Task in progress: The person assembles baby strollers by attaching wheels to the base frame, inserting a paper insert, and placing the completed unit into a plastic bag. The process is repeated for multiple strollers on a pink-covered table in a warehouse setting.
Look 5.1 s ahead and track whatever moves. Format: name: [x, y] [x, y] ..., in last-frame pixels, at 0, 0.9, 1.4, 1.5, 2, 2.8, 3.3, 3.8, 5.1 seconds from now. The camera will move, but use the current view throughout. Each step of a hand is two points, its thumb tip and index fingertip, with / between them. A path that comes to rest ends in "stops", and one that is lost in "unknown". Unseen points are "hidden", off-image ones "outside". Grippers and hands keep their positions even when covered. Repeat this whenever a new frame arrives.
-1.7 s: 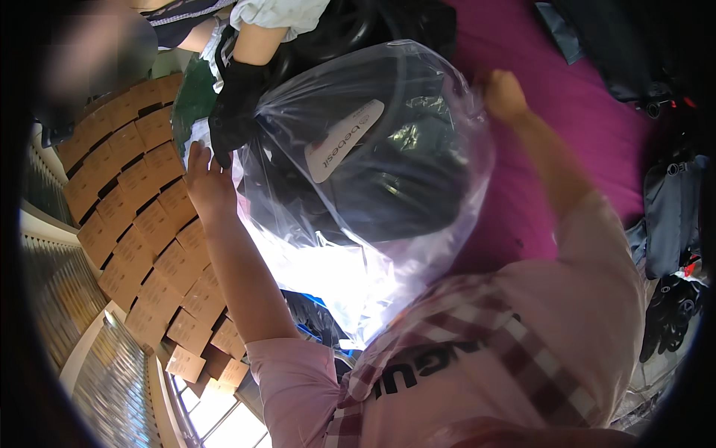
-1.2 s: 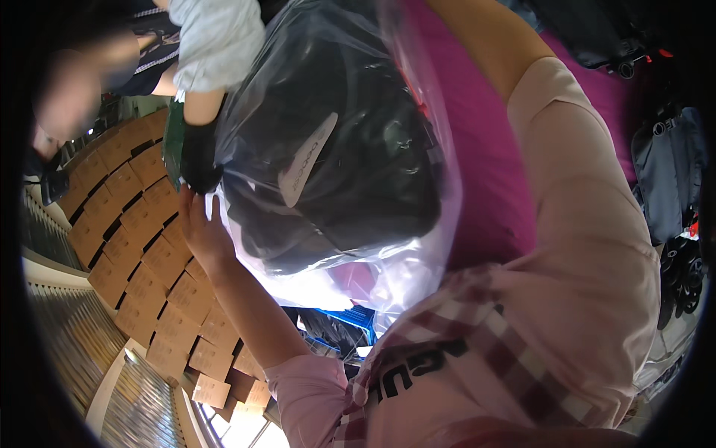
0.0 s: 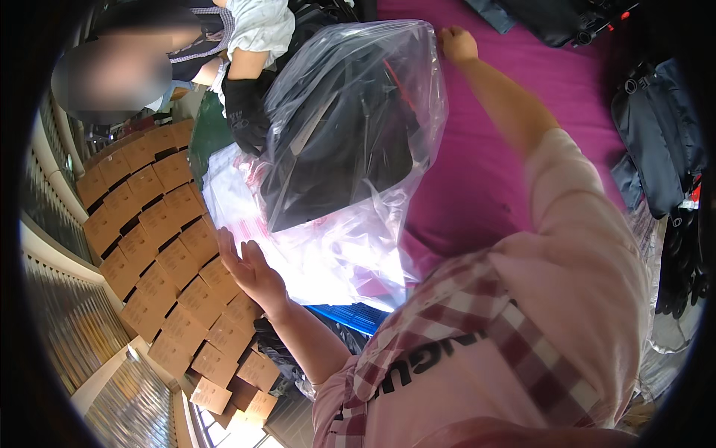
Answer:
folded black stroller frame: [658, 134] [658, 134] [658, 134] [658, 134] [658, 134] [663, 99] [651, 146] [647, 127] [515, 312]
left hand: [249, 247]/[226, 234] [322, 251]/[299, 237] [408, 213]/[403, 191] [423, 219]/[420, 197] [463, 212]/[457, 189] [476, 198]/[468, 173] [491, 169]/[483, 144] [535, 82]/[522, 74] [430, 273]/[430, 256]
right hand: [431, 32]/[435, 39] [483, 57]/[480, 67] [566, 211]/[565, 212] [579, 214]/[577, 214] [653, 180]/[663, 179] [654, 164]/[653, 163] [614, 216]/[622, 214] [639, 193]/[634, 189] [588, 296]/[577, 291]

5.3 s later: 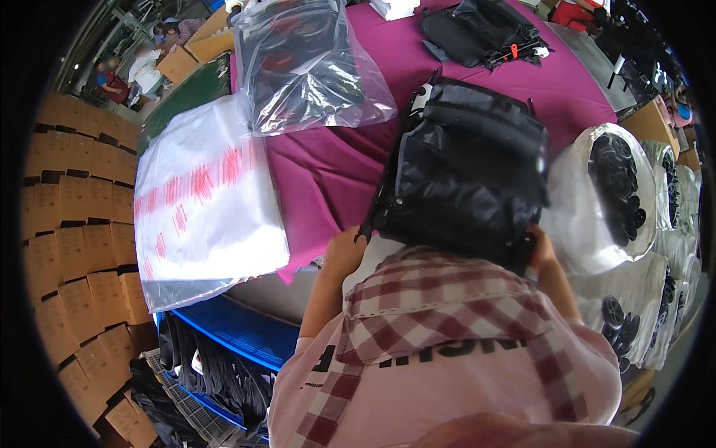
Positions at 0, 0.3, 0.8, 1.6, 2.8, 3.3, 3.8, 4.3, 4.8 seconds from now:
folded black stroller frame: [464, 174] [447, 155] [428, 142] [430, 149] [424, 137] stops
left hand: [363, 237]/[363, 236] [352, 244]/[352, 240] [357, 250]/[353, 243] [371, 207]/[364, 208] [382, 191]/[372, 204] stops
right hand: [528, 223]/[515, 228] [513, 203]/[501, 209] [498, 175]/[492, 180] [482, 160]/[476, 161] [518, 128]/[517, 120] [537, 82]/[528, 65] [548, 82]/[532, 61] [551, 91]/[533, 71] [551, 80]/[533, 65]

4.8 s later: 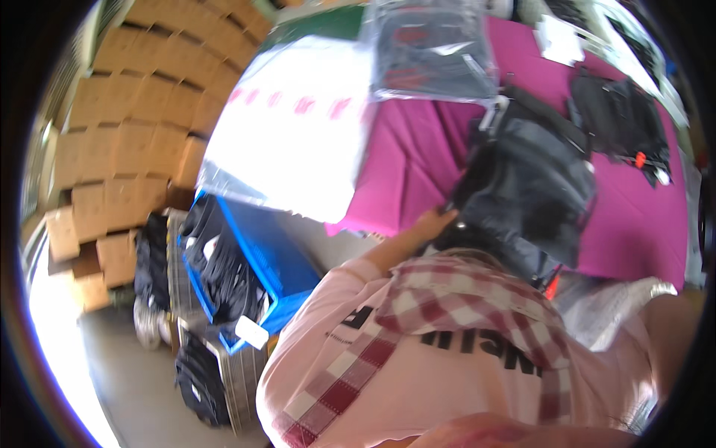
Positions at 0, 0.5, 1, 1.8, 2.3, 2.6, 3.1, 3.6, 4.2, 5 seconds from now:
folded black stroller frame: [524, 190] [515, 190] [523, 186] [521, 184] [471, 147] [453, 128] [458, 135] [457, 129] stops
left hand: [458, 213]/[444, 213] [447, 214]/[434, 212] [451, 216]/[438, 217] [446, 214]/[433, 218] [402, 172]/[395, 183] [393, 153]/[380, 153] [394, 155]/[379, 141] [457, 203]/[462, 178] [500, 220]/[508, 195] [558, 262]/[566, 244]
right hand: [645, 233]/[642, 203] [555, 268]/[543, 266] [569, 252]/[553, 250] [568, 245]/[550, 246] [550, 152]/[542, 167] [516, 175]/[525, 172] [523, 246]/[522, 249] [536, 264]/[535, 266] [606, 293]/[608, 291] [646, 304]/[644, 311]

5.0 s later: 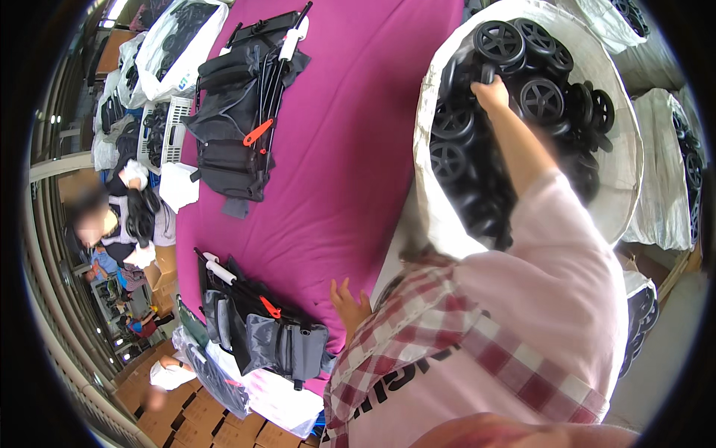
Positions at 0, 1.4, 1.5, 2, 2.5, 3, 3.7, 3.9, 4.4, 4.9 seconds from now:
black double-wheel assembly: [492, 56] [291, 359] [291, 358] [314, 275] hidden hidden hidden [302, 264] stops
black stroller canopy with tag: hidden hidden hidden hidden [379, 445] outside outside outside outside outside
left hand: [361, 293]/[346, 280] [382, 356]/[369, 355] [389, 364]/[377, 365] [375, 373]/[368, 373] [377, 382]/[376, 383] [377, 415]/[376, 417] [340, 441]/[343, 436] outside outside [257, 439]/[247, 423]
right hand: [473, 85]/[486, 80] [314, 256]/[313, 245] [311, 262]/[310, 257] [335, 209]/[332, 211] [284, 324]/[287, 322] [297, 372]/[299, 366] [315, 374]/[319, 368] [339, 358]/[344, 352] [317, 354]/[321, 348] [302, 370]/[287, 355]

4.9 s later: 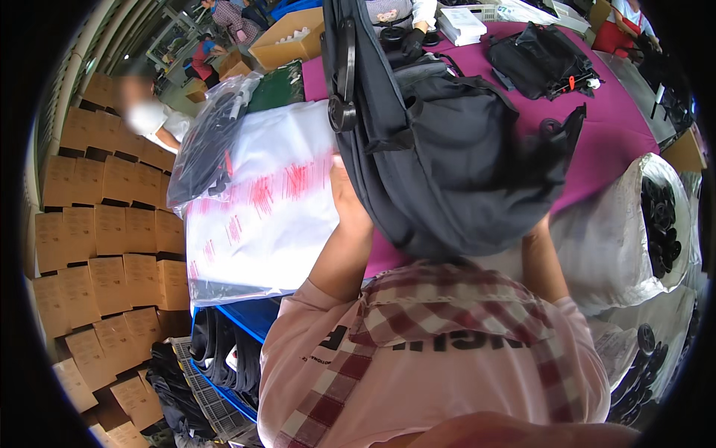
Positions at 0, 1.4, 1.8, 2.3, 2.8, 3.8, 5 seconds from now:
black stroller canopy with tag: [447, 162] [411, 84] [480, 38] [447, 26] [436, 42] [488, 54] [465, 62]
left hand: [343, 166]/[360, 135] [300, 152]/[317, 147] [327, 149]/[339, 133] [395, 77]/[361, 42] [388, 81]/[365, 45] [485, 126]/[491, 103] [346, 135]/[348, 131]
right hand: [549, 173]/[521, 157] [519, 122]/[522, 95] [496, 106]/[492, 93] [499, 111]/[481, 130] [501, 105]/[506, 96] [537, 75]/[515, 75] [510, 84]/[485, 88]

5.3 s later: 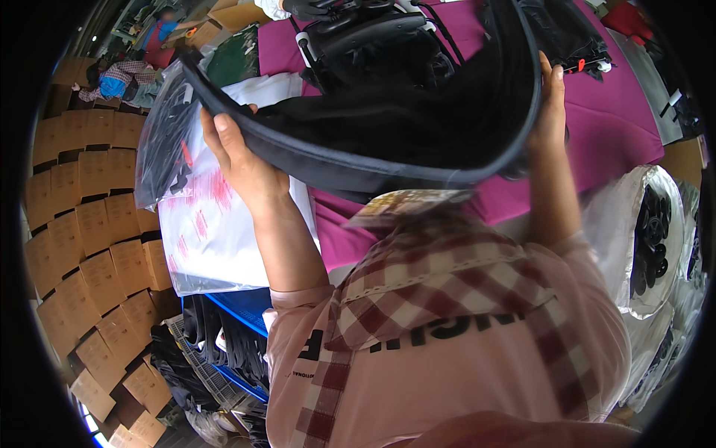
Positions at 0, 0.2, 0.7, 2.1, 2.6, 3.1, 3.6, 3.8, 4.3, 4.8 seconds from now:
black stroller canopy with tag: [386, 140] [398, 134] [425, 127] [432, 124] [410, 118] [406, 99] [400, 90] [400, 88] [393, 78] [395, 77]
left hand: [216, 119]/[213, 106] [254, 87]/[234, 79] [344, 83]/[321, 59] [386, 141]/[358, 125] [370, 123]/[349, 108] [349, 102]/[334, 93] [345, 102]/[328, 98] [381, 128]/[346, 113] [386, 109]/[350, 96] [404, 131]/[390, 112]
right hand: [559, 67]/[528, 52] [537, 82]/[530, 65] [524, 84]/[527, 58] [496, 118]/[493, 97] [470, 94]/[468, 89] [458, 61]/[458, 60] [470, 123]/[471, 106] [463, 132]/[469, 114] [441, 74]/[445, 64] [437, 105]/[440, 87]

